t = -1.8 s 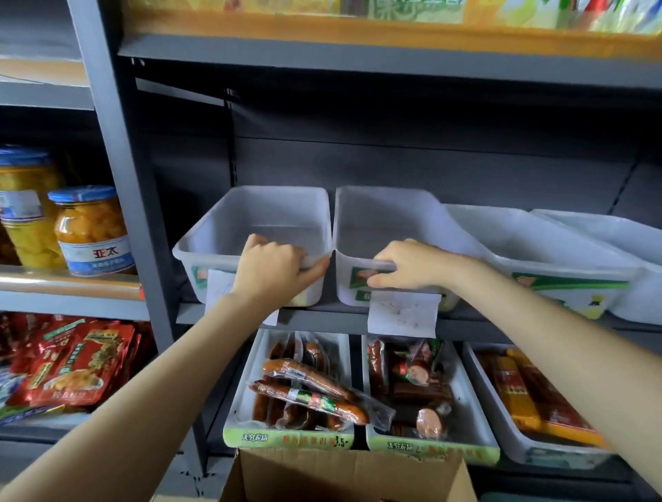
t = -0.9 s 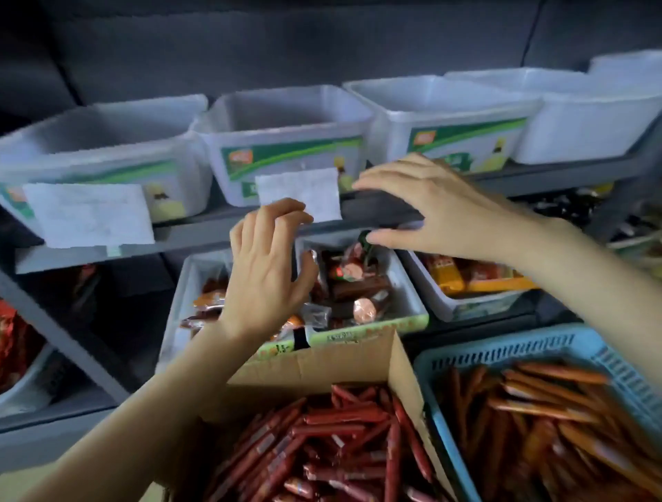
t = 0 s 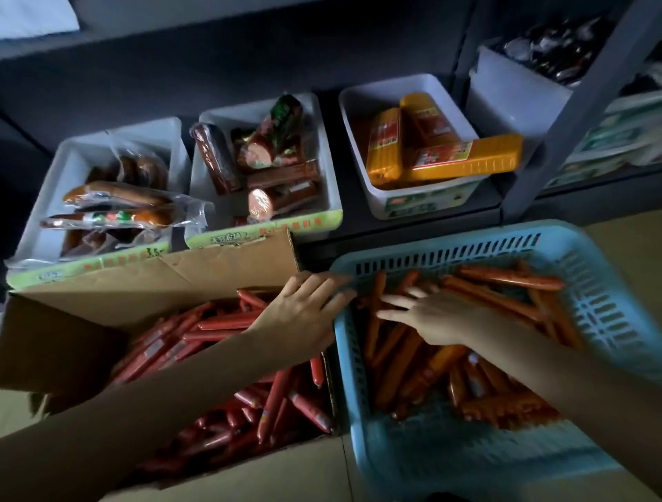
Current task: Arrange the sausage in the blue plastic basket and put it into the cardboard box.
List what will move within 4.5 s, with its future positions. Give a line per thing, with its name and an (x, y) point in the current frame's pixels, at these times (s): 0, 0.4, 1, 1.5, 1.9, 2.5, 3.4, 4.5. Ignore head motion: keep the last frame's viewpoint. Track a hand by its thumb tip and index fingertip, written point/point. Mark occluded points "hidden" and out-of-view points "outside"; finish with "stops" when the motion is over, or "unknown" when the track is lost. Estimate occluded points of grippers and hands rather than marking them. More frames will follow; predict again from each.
thick orange sausage: hidden (536, 373) (536, 373) (472, 340) (536, 423) stops
left hand: (330, 323)/(345, 293) (397, 328)/(388, 287) (424, 332)/(417, 282) (426, 312)/(416, 285) (501, 307)/(495, 283) (471, 334)/(458, 305) (478, 359)/(478, 332) (492, 343)/(499, 315)

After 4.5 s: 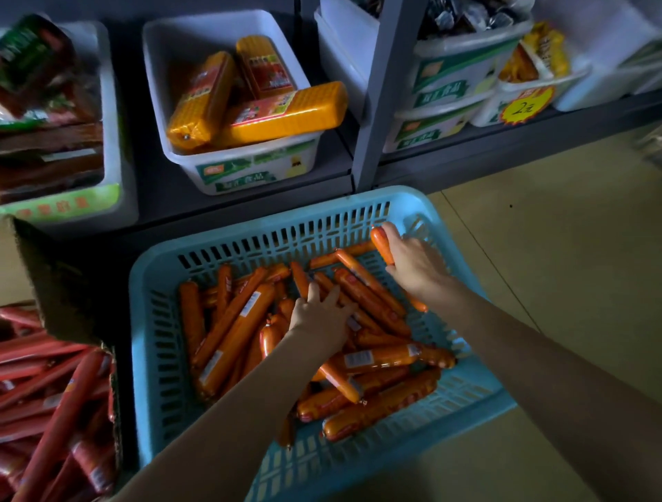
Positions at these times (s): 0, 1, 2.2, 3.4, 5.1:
thick orange sausage: (346, 393) (346, 393) (346, 393) (346, 393) (360, 393)
thick orange sausage: (374, 358) (374, 358) (374, 358) (386, 275) (385, 304)
thick orange sausage: (389, 252) (355, 271) (390, 305) stops
left hand: (344, 325)/(355, 294) (316, 330)/(315, 331) (308, 325)/(313, 296) (301, 301)/(300, 286) (273, 334)/(250, 291)
right hand: (391, 259)/(386, 228) (375, 249)/(392, 246) (355, 300)/(355, 292) (381, 319)/(376, 291) (407, 354)/(388, 339)

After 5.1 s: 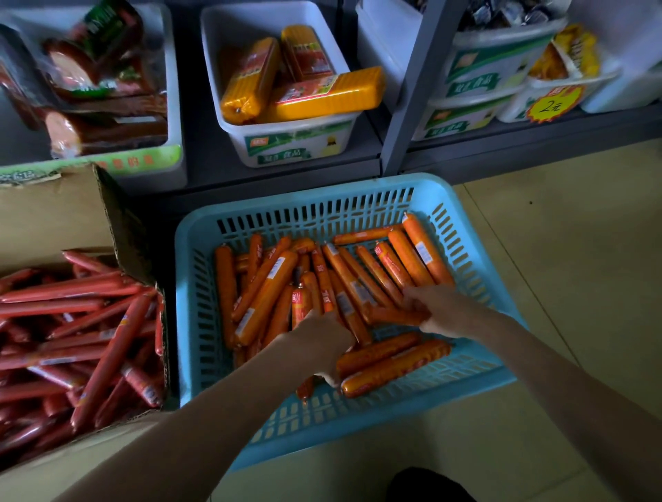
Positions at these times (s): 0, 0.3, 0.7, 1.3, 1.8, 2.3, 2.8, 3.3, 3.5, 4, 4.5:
thick orange sausage: (396, 367) (396, 367) (396, 367) (396, 367) (395, 342) (352, 287) (388, 235) (413, 246) stops
thick orange sausage: (378, 352) (355, 318) (333, 288) (381, 275) (401, 248) (397, 253) hidden hidden hidden hidden hidden
left hand: (301, 295)/(282, 255) (345, 307)/(341, 303) (334, 245)/(333, 252) (357, 241)/(358, 244) (365, 375)/(357, 346) (333, 284)/(313, 301) (331, 233)/(337, 246) (314, 296)/(306, 259) (315, 298)/(304, 260) (314, 298)/(307, 262) (308, 299)/(303, 282)
right hand: (422, 326)/(405, 311) (430, 326)/(413, 317) (429, 329)/(404, 327) (385, 298)/(385, 285) (415, 265)/(416, 242) (392, 277)/(399, 242) (396, 259)/(401, 237) (374, 261)/(369, 254) (359, 267)/(346, 244) (355, 290)/(349, 246) (332, 289)/(345, 283)

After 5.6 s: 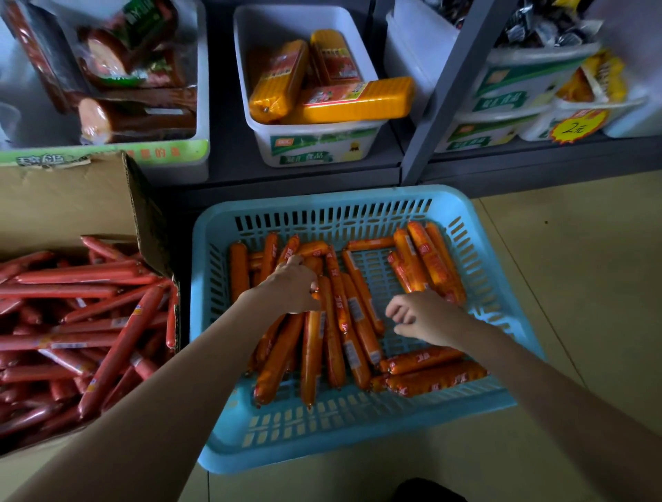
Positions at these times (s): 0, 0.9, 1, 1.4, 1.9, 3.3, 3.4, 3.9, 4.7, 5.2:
thick orange sausage: hidden hidden hidden hidden (332, 341) (332, 341) (332, 341) (332, 339) (352, 274) (443, 250)
thick orange sausage: hidden hidden hidden hidden hidden hidden hidden hidden (302, 318) (312, 328)
thin orange sausage: (364, 292) (411, 327) (430, 346) (420, 331) (411, 335) stops
left hand: (325, 305)/(317, 288) (321, 306)/(310, 290) (323, 305)/(308, 289) (322, 305)/(312, 286) (335, 315)/(332, 295) (325, 294)/(323, 254) (338, 308)/(331, 261) (345, 297)/(337, 260) (348, 226)/(335, 218) (328, 279)/(324, 261)
right hand: (393, 327)/(388, 315) (451, 313)/(425, 316) (466, 326)/(441, 332) (457, 308)/(443, 307) (420, 317)/(411, 316) (349, 327)/(354, 303) (349, 328)/(352, 293) (355, 328)/(369, 292) (380, 271)/(376, 263) (447, 276)/(460, 250)

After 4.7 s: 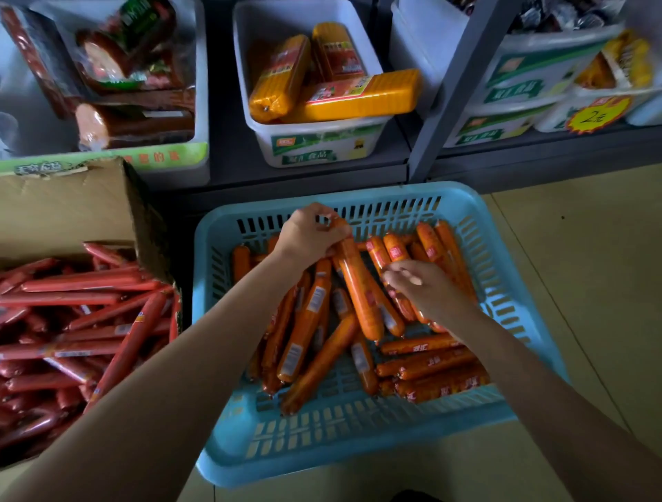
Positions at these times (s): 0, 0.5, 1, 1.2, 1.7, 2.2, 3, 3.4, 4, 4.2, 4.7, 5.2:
thin orange sausage: (380, 245) (380, 245) (390, 237) (394, 235) (335, 202) (405, 355) (377, 340) stops
thick orange sausage: (309, 252) (309, 252) (309, 252) (309, 252) (309, 252) (309, 252) (309, 252) (309, 252) (302, 258) (300, 266) (304, 262) (409, 234)
thick orange sausage: (356, 279) (452, 250) (464, 260) stops
thick orange sausage: (306, 323) (316, 333) (305, 324) (297, 323) (298, 327) (304, 319) (358, 284) (415, 256) (419, 266) (419, 266) (419, 266) hidden
thin orange sausage: (283, 259) (283, 259) (283, 259) (283, 259) (283, 259) (283, 259) (283, 259) (283, 259) (285, 274) (289, 277) (269, 267) (308, 263)
left hand: (351, 228)/(338, 219) (332, 282)/(328, 263) (316, 284)/(314, 251) (312, 284)/(308, 247) (317, 290)/(311, 251) (326, 291)/(321, 253) (321, 273)/(314, 251) (289, 295)/(279, 252) (297, 312)/(269, 281) (293, 312)/(270, 294) (276, 291)/(273, 299) (308, 278)/(305, 274)
right hand: (386, 273)/(382, 265) (457, 277)/(470, 249) (363, 246)/(349, 231) (364, 246)/(350, 235) (359, 175)/(358, 163) (416, 330)/(397, 329) (361, 298)/(359, 281) (411, 267)/(404, 263) (317, 262)/(321, 236) (320, 272)/(328, 258) (308, 253)/(308, 249) (410, 201)/(407, 188)

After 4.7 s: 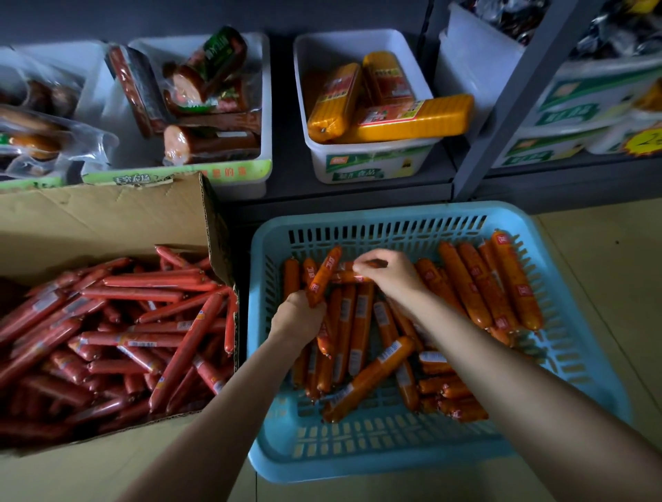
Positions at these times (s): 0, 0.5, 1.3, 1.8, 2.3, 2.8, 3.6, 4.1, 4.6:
thick orange sausage: (368, 379) (368, 379) (370, 378) (467, 254) (444, 285) stops
thick orange sausage: (350, 273) (459, 251) (466, 285) hidden hidden hidden hidden hidden hidden
thin orange sausage: (324, 275) (356, 272) (329, 282) (335, 295) (326, 289) stops
left hand: (323, 300)/(319, 307) (355, 289)/(351, 285) (326, 302)/(319, 293) (334, 312)/(314, 283) (334, 310)/(328, 260) (336, 313)/(333, 275) (362, 320)/(342, 288) (378, 344)/(359, 297) (345, 350)/(346, 297)
right hand: (355, 265)/(354, 261) (463, 218)/(461, 206) (400, 358)/(390, 344) (456, 214)/(462, 206) (390, 296)/(379, 287) (391, 295)/(368, 264) (403, 297)/(385, 262) (480, 364)/(452, 351) (380, 328)/(388, 296)

